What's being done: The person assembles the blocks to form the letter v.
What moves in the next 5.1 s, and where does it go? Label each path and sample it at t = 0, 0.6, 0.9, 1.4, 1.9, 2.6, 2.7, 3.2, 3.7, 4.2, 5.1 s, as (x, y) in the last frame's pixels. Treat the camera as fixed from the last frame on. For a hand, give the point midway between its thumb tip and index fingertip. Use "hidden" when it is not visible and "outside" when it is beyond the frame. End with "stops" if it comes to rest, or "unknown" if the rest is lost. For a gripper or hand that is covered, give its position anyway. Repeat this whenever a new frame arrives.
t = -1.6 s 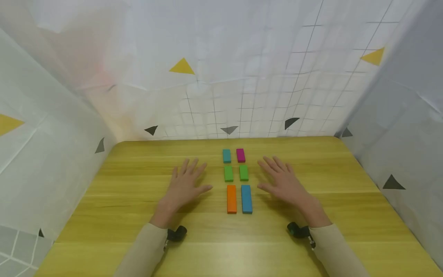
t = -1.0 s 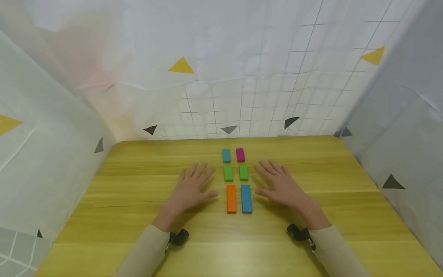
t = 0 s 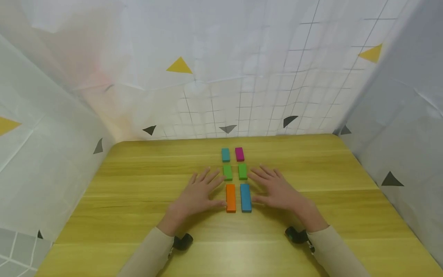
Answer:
right hand: (254, 187) (251, 191) (250, 193) (249, 195) (250, 198) stops

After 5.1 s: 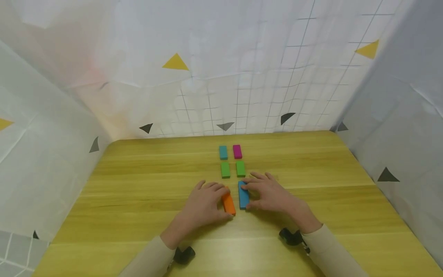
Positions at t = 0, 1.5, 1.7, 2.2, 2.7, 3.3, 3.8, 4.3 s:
left hand: (236, 205) (239, 211) stops

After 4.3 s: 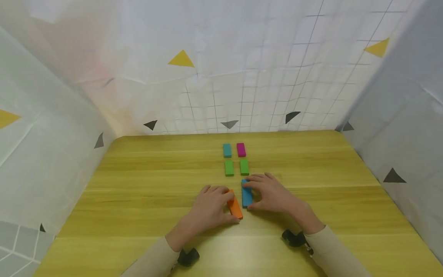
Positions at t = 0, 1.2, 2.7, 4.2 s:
long blue block: (247, 193) (249, 196) (250, 204) (250, 204)
right hand: (249, 197) (251, 200) (253, 208) (253, 208)

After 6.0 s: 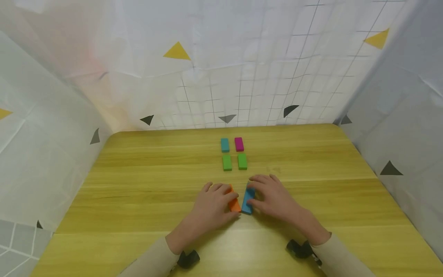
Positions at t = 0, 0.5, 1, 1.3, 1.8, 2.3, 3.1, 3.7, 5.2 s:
left hand: (244, 206) (249, 212) (251, 215) stops
right hand: (251, 196) (254, 187) (254, 184) (254, 180) (251, 174) (247, 169) (243, 163) (245, 163) (248, 167)

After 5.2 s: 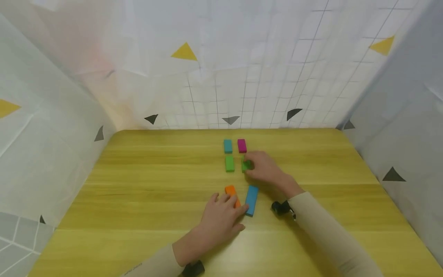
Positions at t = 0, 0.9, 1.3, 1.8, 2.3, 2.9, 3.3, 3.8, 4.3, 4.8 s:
short green block: (246, 165) (251, 167) (252, 168) (252, 170) (254, 173) stops
right hand: (250, 168) (254, 169) (256, 171) (255, 172) (257, 175) stops

